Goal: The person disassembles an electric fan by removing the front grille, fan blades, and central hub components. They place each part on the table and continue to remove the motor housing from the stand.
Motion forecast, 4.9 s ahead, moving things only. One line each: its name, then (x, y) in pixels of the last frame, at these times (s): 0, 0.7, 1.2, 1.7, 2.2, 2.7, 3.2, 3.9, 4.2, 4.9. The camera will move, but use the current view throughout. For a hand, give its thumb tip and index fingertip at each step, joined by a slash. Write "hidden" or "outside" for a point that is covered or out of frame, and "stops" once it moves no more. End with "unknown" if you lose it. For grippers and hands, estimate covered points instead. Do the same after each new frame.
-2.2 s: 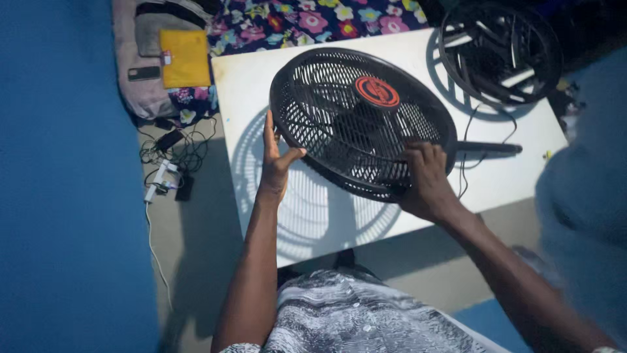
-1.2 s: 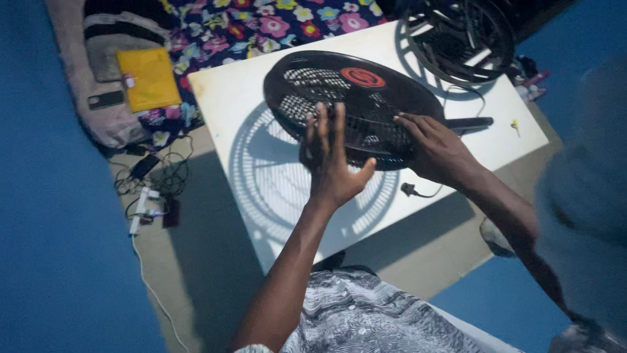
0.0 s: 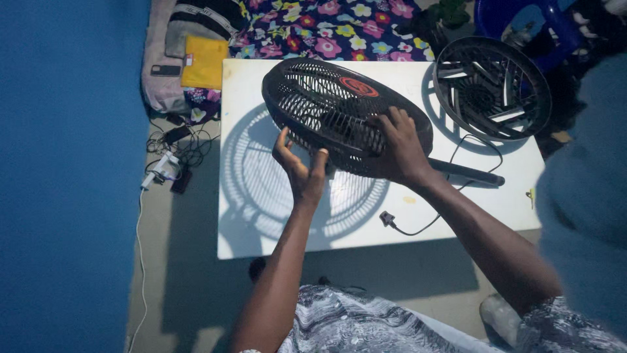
black front fan grille with red logo: (348, 110) (349, 112) (349, 116) (357, 118) (345, 134) (352, 142) (356, 138) (366, 100) (385, 67) (453, 54)
electric fan body with blades, rear grille and pole: (339, 129) (341, 135) (337, 142) (337, 146) (339, 147) (337, 156) (333, 151) (339, 141) (345, 137) (360, 138)
left hand: (320, 151)/(288, 133) (324, 167)/(280, 140) (306, 163)/(274, 152) (286, 170)/(259, 157) (277, 141)/(251, 118) (293, 157)/(264, 133) (298, 152)/(276, 127) (284, 138)/(266, 117) (285, 140)/(261, 117) (287, 142)/(256, 117)
right hand: (364, 166)/(373, 120) (365, 171)/(371, 132) (365, 183)/(369, 137) (385, 185)/(387, 149) (373, 181)/(393, 159) (284, 156)/(305, 108) (291, 147)/(302, 99) (360, 131)/(378, 93) (403, 109)/(422, 80) (517, 92)/(541, 66)

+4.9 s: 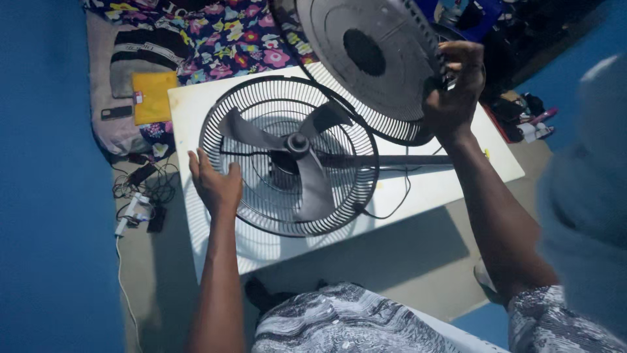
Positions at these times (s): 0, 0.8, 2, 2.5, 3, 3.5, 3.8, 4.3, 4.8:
black front fan grille with red logo: (364, 53) (397, 68) (413, 59) (450, 62) (410, 56) (398, 66) (397, 68) (434, 62) (434, 62)
electric fan body with blades, rear grille and pole: (292, 153) (312, 132) stops
left hand: (233, 165)/(195, 147) (306, 135)/(283, 125) (379, 134)/(371, 134) (419, 126)/(408, 122) (408, 133)/(382, 123) (417, 115)/(399, 95) (423, 109)/(408, 87) (432, 90)/(421, 61) (431, 92)/(420, 64)
right hand: (433, 78)/(445, 52) (486, 108)/(500, 101) (468, 125)/(459, 121) (486, 136)/(491, 126) (440, 115)/(450, 104) (431, 118)/(433, 110) (434, 119)/(445, 119) (460, 73)/(472, 61) (475, 56)/(481, 44)

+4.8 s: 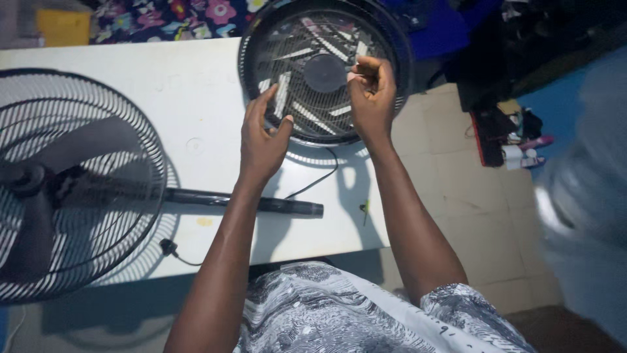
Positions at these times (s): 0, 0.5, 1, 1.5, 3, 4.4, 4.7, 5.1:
electric fan body with blades, rear grille and pole: (33, 180) (33, 180) (33, 180) (33, 180) (33, 180) (36, 202) (36, 199) (26, 210)
round black blade cap: (18, 176) (18, 176) (18, 176) (18, 176) (7, 195) (29, 202) stops
left hand: (289, 118)/(276, 84) (218, 143)/(192, 117) (100, 202)/(72, 184) (82, 206)/(63, 190) (117, 195)/(103, 163) (134, 197)/(121, 164) (128, 196)/(110, 161) (111, 202)/(92, 176)
right hand: (351, 77)/(360, 62) (290, 87)/(293, 77) (213, 149)/(215, 138) (161, 159)/(163, 152) (93, 182)/(118, 169) (172, 206)/(180, 199) (172, 218)/(180, 212) (174, 211)/(181, 208)

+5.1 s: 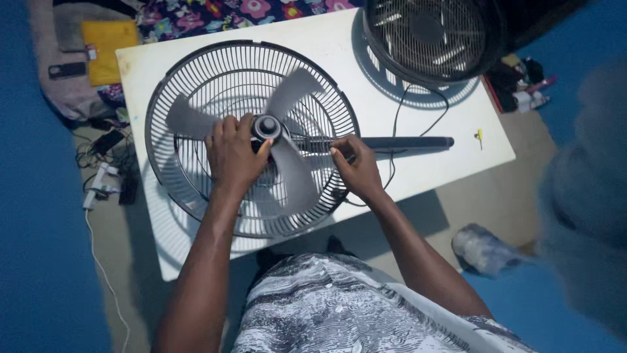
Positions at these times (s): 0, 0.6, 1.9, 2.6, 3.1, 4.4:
electric fan body with blades, rear grille and pole: (263, 132) (239, 138) (267, 131) (263, 135) stops
round black blade cap: (267, 126) (267, 126) (267, 126) (253, 126) (253, 127) (260, 129)
left hand: (272, 145)/(251, 121) (258, 155)/(232, 127) (285, 150)/(254, 112) (277, 156)/(249, 115) (284, 155)/(254, 116) (287, 155)/(257, 118)
right hand: (332, 152)/(335, 150) (323, 169)/(323, 160) (283, 155)/(288, 145) (259, 132)/(273, 118) (258, 132)/(271, 121) (261, 128)/(287, 133)

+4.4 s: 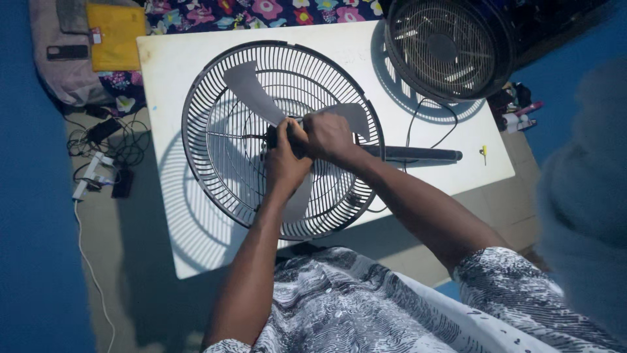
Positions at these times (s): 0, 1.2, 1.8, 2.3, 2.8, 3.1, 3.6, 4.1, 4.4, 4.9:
right hand: (289, 127)/(312, 133) (298, 134)/(314, 128) (298, 137)/(305, 119) (304, 120)/(312, 128) (315, 133)/(315, 128) (306, 140)/(304, 124) (301, 134)/(312, 125) (297, 136)/(305, 119) (299, 136)/(315, 129) (299, 140)/(308, 121)

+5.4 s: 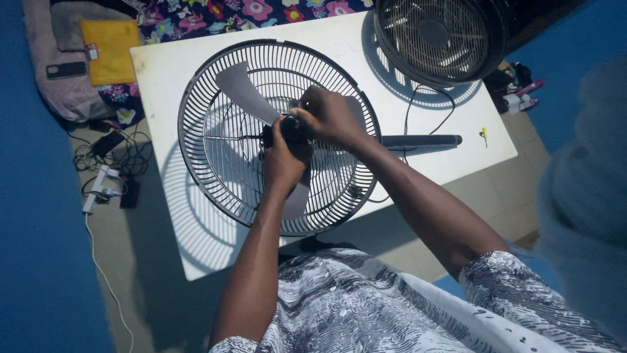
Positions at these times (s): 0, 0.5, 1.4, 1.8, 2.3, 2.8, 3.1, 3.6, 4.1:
round black blade cap: (292, 126) (326, 103) (404, 101) (446, 88) (483, 42) (459, 13) (438, 6) (452, 13) (452, 13)
left hand: (311, 147)/(279, 114) (305, 148)/(275, 112) (390, 107)/(383, 104) (416, 98)/(410, 98) (438, 63)/(431, 56) (433, 43)/(423, 39) (427, 51)/(416, 48) (426, 59)/(415, 55) (374, 104)/(371, 94)
right hand: (293, 113)/(303, 107) (335, 106)/(320, 109) (395, 106)/(376, 117) (432, 99)/(430, 99) (465, 56)/(463, 60) (449, 25)/(449, 27) (433, 19)/(433, 18) (448, 31)/(446, 28) (463, 50)/(458, 51)

